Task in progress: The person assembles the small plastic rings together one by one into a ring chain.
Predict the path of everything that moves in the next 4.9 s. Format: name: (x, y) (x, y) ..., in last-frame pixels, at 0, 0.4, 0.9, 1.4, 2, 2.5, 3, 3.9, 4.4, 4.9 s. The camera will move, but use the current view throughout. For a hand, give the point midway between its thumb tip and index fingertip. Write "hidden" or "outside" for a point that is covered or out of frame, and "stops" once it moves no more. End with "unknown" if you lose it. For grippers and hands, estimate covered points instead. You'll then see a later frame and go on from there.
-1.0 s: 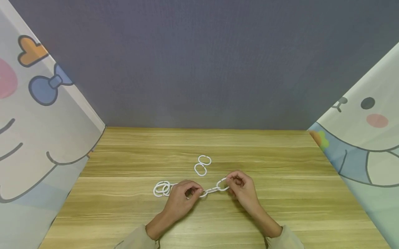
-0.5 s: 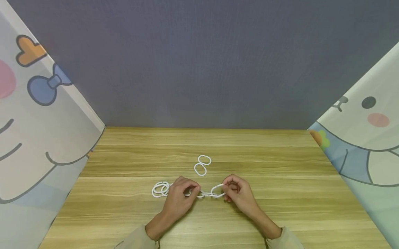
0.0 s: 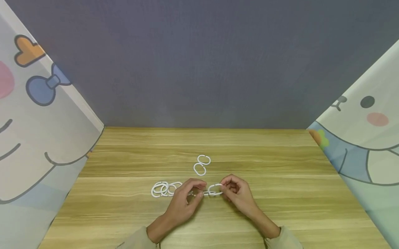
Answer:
white plastic ring: (204, 160) (204, 160) (204, 160) (204, 160) (204, 160) (204, 160) (204, 160) (215, 167) (216, 167) (215, 170)
right hand: (221, 191) (220, 192) (218, 195) (219, 192) (218, 179) (214, 172) (210, 170) (219, 170) stops

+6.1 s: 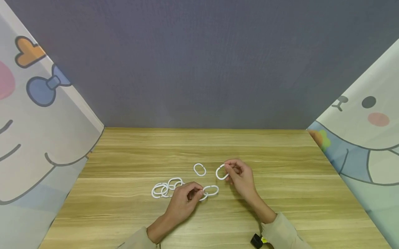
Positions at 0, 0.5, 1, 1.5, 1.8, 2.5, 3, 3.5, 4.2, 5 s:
white plastic ring: (223, 172) (219, 183) (216, 189) (217, 190) (217, 190) (219, 186) (221, 184) (216, 187) (211, 190) (209, 190)
right hand: (225, 168) (218, 178) (214, 184) (213, 186) (212, 187) (218, 180) (222, 182) (220, 187) (216, 193) (214, 178)

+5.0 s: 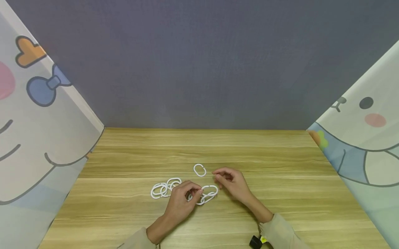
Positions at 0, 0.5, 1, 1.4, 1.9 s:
white plastic ring: (199, 170) (199, 170) (205, 170) (211, 172) hidden

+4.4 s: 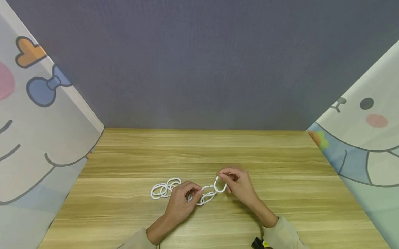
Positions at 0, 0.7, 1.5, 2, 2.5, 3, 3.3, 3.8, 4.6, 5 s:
white plastic ring chain: (175, 185) (174, 184) (174, 184) (190, 198) (190, 199) (193, 201) (190, 196) (192, 193) (195, 191) (196, 189)
white plastic ring: (209, 191) (209, 193) (210, 193) (210, 190) (213, 190) (218, 190) (224, 192) (225, 187) (232, 184) (233, 182)
white plastic ring: (220, 183) (215, 192) (216, 189) (222, 185) (225, 185) (230, 183) (232, 182) (235, 180) (242, 177) (244, 176)
left hand: (203, 196) (203, 197) (202, 197) (203, 196) (204, 196) (196, 194) (177, 188) (155, 191) (150, 192) (146, 185)
right hand: (219, 179) (211, 188) (214, 184) (224, 181) (229, 183) (235, 182) (237, 182) (240, 179) (248, 176) (250, 175)

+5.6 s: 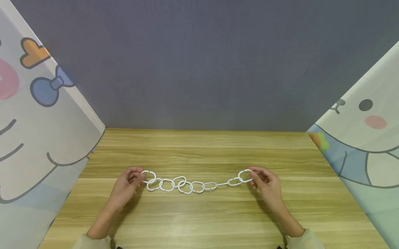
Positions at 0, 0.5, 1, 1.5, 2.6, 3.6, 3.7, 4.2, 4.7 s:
white plastic ring chain: (196, 187) (195, 181) (196, 175) (198, 174) (195, 165) (194, 162) (194, 161) (194, 159) hidden
white plastic ring: (234, 181) (237, 176) (239, 172) (241, 171) (237, 161) (235, 160) (235, 159) (233, 159) hidden
white plastic ring: (246, 176) (249, 172) (251, 169) (252, 168) (250, 160) (247, 159) (247, 158) (245, 159) hidden
left hand: (140, 177) (135, 174) (131, 170) (132, 167) (128, 161) (130, 159) stops
right hand: (252, 174) (255, 171) (258, 168) (260, 167) (259, 163) (254, 161) stops

